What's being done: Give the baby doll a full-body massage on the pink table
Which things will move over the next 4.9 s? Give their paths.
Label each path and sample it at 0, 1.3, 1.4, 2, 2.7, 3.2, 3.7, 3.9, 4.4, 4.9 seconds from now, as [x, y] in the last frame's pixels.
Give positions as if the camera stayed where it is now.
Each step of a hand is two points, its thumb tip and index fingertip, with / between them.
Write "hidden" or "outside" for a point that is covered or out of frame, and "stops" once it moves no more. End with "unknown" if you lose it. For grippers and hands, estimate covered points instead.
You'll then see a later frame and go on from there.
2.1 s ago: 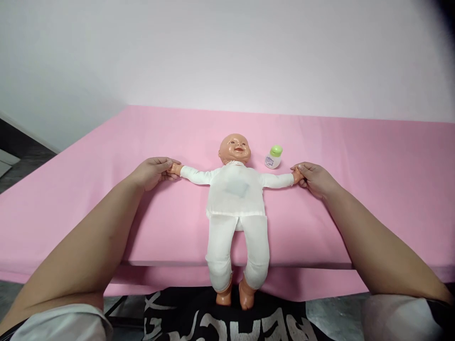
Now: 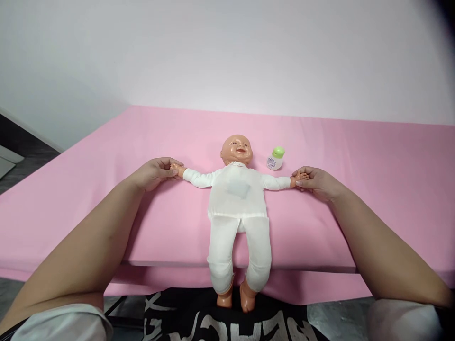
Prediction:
left hand: [180, 172]/[181, 167] [192, 167]/[184, 166] [205, 174]/[199, 165] [221, 196]/[235, 189] [201, 166]/[196, 163] [223, 202]/[230, 188] [199, 163]/[193, 165] [199, 164]/[194, 164] [224, 199]/[231, 187] [197, 161]/[193, 164]
right hand: [295, 184]/[295, 177] [295, 166]/[294, 165] [289, 168]/[291, 159] [260, 203]/[247, 197] unknown

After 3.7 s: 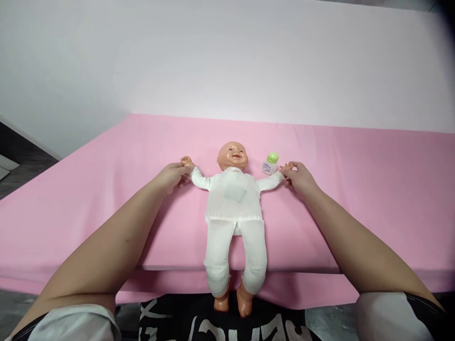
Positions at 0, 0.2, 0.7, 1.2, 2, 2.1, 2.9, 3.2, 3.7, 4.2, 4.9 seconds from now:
left hand: [197, 169]/[192, 171] [197, 170]/[192, 170] [221, 203]/[227, 191] [195, 167]/[191, 170] [218, 206]/[224, 195] [215, 195]/[218, 185] [202, 175]/[198, 172] [217, 204]/[224, 192] [202, 171]/[196, 171] [206, 179]/[200, 171] [206, 175]/[200, 168]
right hand: [279, 169]/[287, 163] [280, 168]/[288, 162] [253, 203]/[246, 194] [281, 165]/[287, 163] [254, 208]/[251, 198] [259, 194]/[258, 182] [283, 166]/[290, 162] [255, 205]/[249, 194] [279, 166]/[285, 160] [277, 173]/[284, 160] [276, 172]/[281, 158]

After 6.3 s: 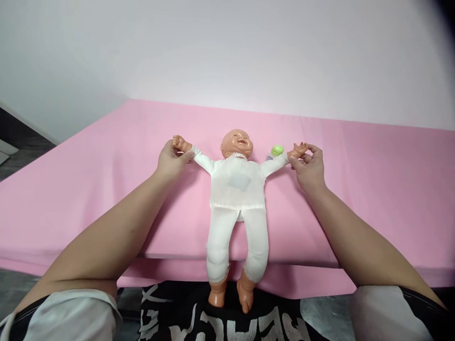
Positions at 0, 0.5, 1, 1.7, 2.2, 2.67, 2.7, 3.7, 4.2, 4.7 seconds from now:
left hand: [195, 153]/[185, 148] [192, 164]/[178, 142] [215, 243]/[242, 238] [223, 192]/[235, 178] [231, 226]/[239, 206] [230, 238]/[242, 222] [230, 232]/[241, 213] [233, 252]/[249, 242] [235, 204]/[239, 182] [235, 256]/[252, 245]

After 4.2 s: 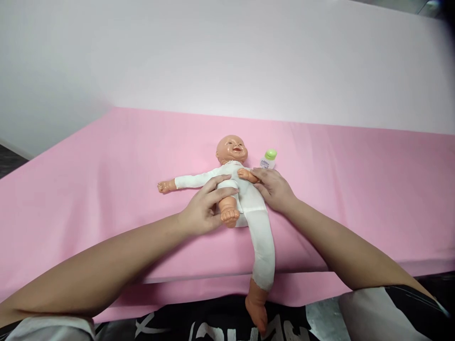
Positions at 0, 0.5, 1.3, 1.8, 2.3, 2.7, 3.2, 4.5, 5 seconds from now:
left hand: [236, 216]/[239, 192] [240, 273]/[257, 260] [231, 208]/[231, 186] [241, 261]/[255, 258] [230, 210]/[233, 190] [237, 247]/[247, 232] [237, 237]/[243, 216] [235, 244]/[245, 225] [232, 220]/[237, 197]
right hand: [257, 183]/[250, 173] [285, 169]/[288, 165] [257, 183]/[257, 168] unknown

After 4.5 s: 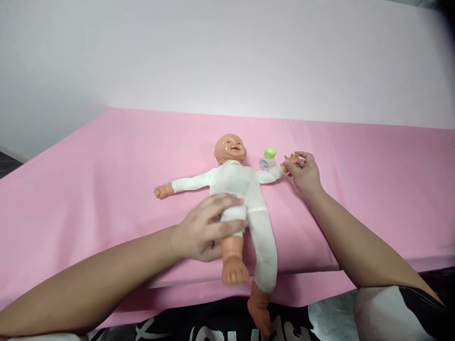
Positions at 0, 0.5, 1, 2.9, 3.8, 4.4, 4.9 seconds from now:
left hand: [235, 247]/[246, 227] [233, 222]/[237, 198] [241, 271]/[251, 263] [212, 186]/[206, 164] unknown

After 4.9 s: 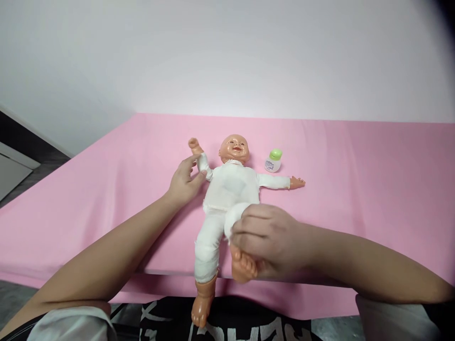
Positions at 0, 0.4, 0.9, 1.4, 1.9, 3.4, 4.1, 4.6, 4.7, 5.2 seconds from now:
left hand: [205, 172]/[202, 157] [203, 172]/[197, 155] [220, 192]/[227, 178] [198, 171]/[193, 156] [220, 190]/[224, 175] [222, 197]/[227, 177] [189, 161]/[190, 161] [217, 190]/[216, 161] [220, 194]/[224, 166] [206, 174]/[201, 163]
right hand: [238, 263]/[234, 250] [234, 300]/[233, 287] [245, 201]/[243, 189] [235, 304]/[241, 284] [242, 243]/[236, 237] [247, 203]/[243, 191] [233, 293]/[231, 288] [242, 234]/[239, 226] [243, 216]/[240, 206] [242, 253]/[240, 244]

